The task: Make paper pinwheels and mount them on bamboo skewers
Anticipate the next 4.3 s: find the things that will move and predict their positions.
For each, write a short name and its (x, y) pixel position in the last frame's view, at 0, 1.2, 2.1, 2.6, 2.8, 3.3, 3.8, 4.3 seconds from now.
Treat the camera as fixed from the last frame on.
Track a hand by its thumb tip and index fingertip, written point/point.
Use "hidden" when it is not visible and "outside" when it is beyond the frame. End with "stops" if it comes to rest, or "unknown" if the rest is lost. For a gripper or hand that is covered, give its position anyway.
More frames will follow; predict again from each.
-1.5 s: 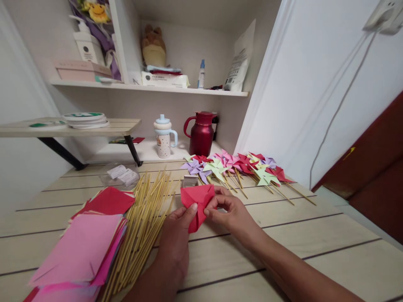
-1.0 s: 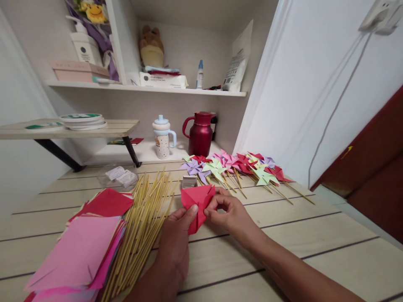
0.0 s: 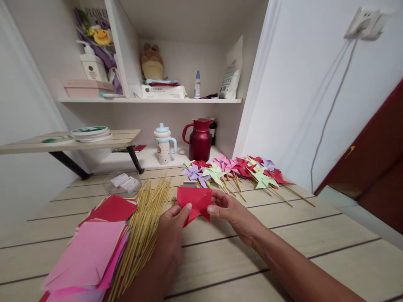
red paper pinwheel: (195, 202) (215, 214) (211, 204) (207, 210) (208, 208) (207, 208) (203, 210) (206, 208)
left hand: (194, 204)/(195, 204) (210, 214)/(210, 213) (210, 210)/(202, 198) (206, 208)/(206, 206) (204, 207)/(207, 204) (205, 208)/(206, 200) (203, 208)/(202, 209) (206, 208)/(206, 200)
right hand: (208, 209)/(201, 194) (213, 217)/(211, 214) (210, 201)/(209, 201) (208, 206)/(205, 205) (208, 205)/(205, 205) (209, 204)/(206, 205) (205, 209)/(204, 208) (208, 204)/(203, 204)

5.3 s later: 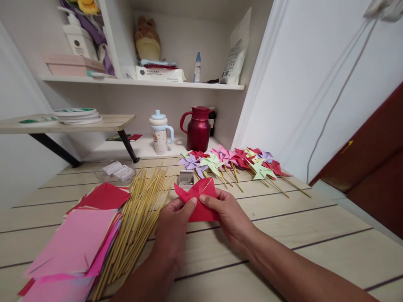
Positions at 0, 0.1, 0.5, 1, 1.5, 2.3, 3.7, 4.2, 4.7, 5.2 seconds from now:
red paper pinwheel: (198, 200) (196, 201) (187, 196) (188, 199) (190, 197) (192, 199) (198, 203) (204, 198) (205, 194) (200, 197)
left hand: (198, 198)/(199, 193) (196, 197)/(197, 193) (188, 193)/(188, 190) (188, 195)/(191, 194) (192, 195)/(196, 194) (196, 198)/(197, 198) (195, 202)/(201, 203) (198, 202)/(198, 186) (201, 198)/(193, 189) (203, 198)/(201, 194)
right hand: (199, 197)/(198, 197) (201, 193)/(199, 193) (203, 202)/(199, 199) (198, 214)/(192, 204) (196, 206)/(200, 209) (197, 203)/(203, 207) (204, 199)/(201, 200) (206, 193)/(206, 197) (209, 189)/(215, 194) (204, 197)/(210, 200)

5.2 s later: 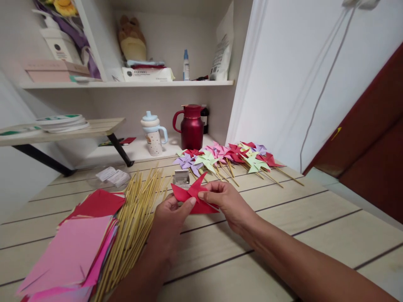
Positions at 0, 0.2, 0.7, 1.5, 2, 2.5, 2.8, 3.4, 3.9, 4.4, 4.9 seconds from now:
red paper pinwheel: (195, 196) (194, 197) (184, 198) (176, 196) (180, 197) (184, 197) (186, 198) (187, 199) (185, 200) (188, 197) (191, 200)
left hand: (198, 197)/(196, 193) (197, 197)/(195, 194) (187, 195)/(187, 197) (180, 193)/(177, 199) (185, 194)/(187, 196) (188, 196)/(189, 196) (190, 198)/(191, 198) (192, 198)/(192, 198) (188, 199)/(190, 201) (190, 197)/(190, 197) (193, 200)/(193, 201)
right hand: (198, 196)/(205, 198) (198, 196)/(205, 199) (206, 178)/(202, 177) (196, 196)/(192, 193) (192, 204)/(189, 198) (192, 202)/(195, 204) (195, 199)/(197, 203) (195, 200)/(199, 205) (194, 197)/(197, 197) (198, 197)/(195, 183) (196, 200)/(199, 200)

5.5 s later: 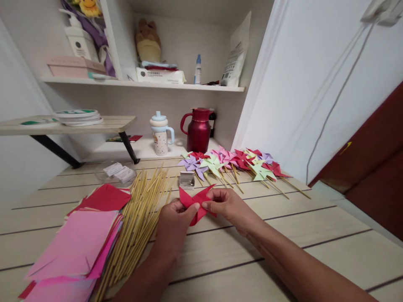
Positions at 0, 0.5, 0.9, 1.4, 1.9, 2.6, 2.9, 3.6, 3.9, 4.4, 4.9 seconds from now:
red paper pinwheel: (197, 204) (199, 197) (201, 194) (199, 196) (197, 198) (199, 197) (199, 196) (198, 198) (190, 193) (207, 203) (170, 183)
left hand: (201, 203)/(199, 204) (200, 197)/(200, 198) (198, 197)/(196, 196) (200, 198)/(202, 200) (198, 200)/(199, 207) (201, 199)/(203, 199) (202, 200)/(202, 197) (199, 201)/(199, 200) (192, 195)/(192, 197) (208, 205)/(209, 203) (172, 186)/(172, 188)
right hand: (201, 205)/(208, 208) (204, 199)/(212, 203) (205, 194)/(212, 200) (203, 196)/(211, 202) (201, 200)/(210, 205) (202, 199)/(212, 202) (202, 200)/(210, 203) (202, 194)/(210, 201) (225, 173)/(222, 177) (221, 175)/(220, 180) (227, 165)/(224, 170)

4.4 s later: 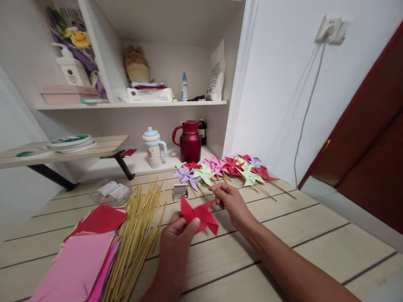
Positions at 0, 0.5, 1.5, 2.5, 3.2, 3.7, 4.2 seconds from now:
red paper pinwheel: (198, 216) (164, 199) (151, 199) (154, 199) stops
small clear pin box: (180, 191) (180, 191) (184, 202) (182, 200) (185, 201) stops
left hand: (199, 219)/(201, 215) (165, 202)/(166, 203) (153, 202)/(154, 208) (156, 202)/(159, 207) stops
right hand: (211, 187)/(211, 192) (215, 178)/(213, 182) (194, 205)/(193, 207) (186, 202)/(180, 204) (188, 201)/(185, 204) (189, 190)/(188, 194) (189, 199)/(188, 202)

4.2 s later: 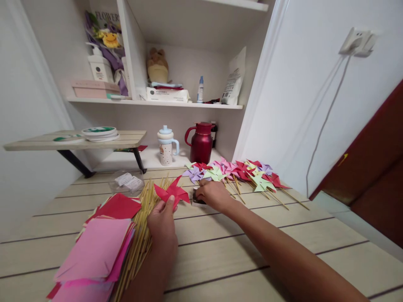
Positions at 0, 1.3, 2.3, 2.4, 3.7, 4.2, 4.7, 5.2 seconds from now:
right hand: (200, 196)/(199, 199) (204, 192)/(201, 194) (212, 243)/(212, 241) (210, 243)/(210, 242) (216, 238)/(217, 238) (215, 227)/(213, 224) (217, 218)/(217, 223) (220, 221)/(217, 217)

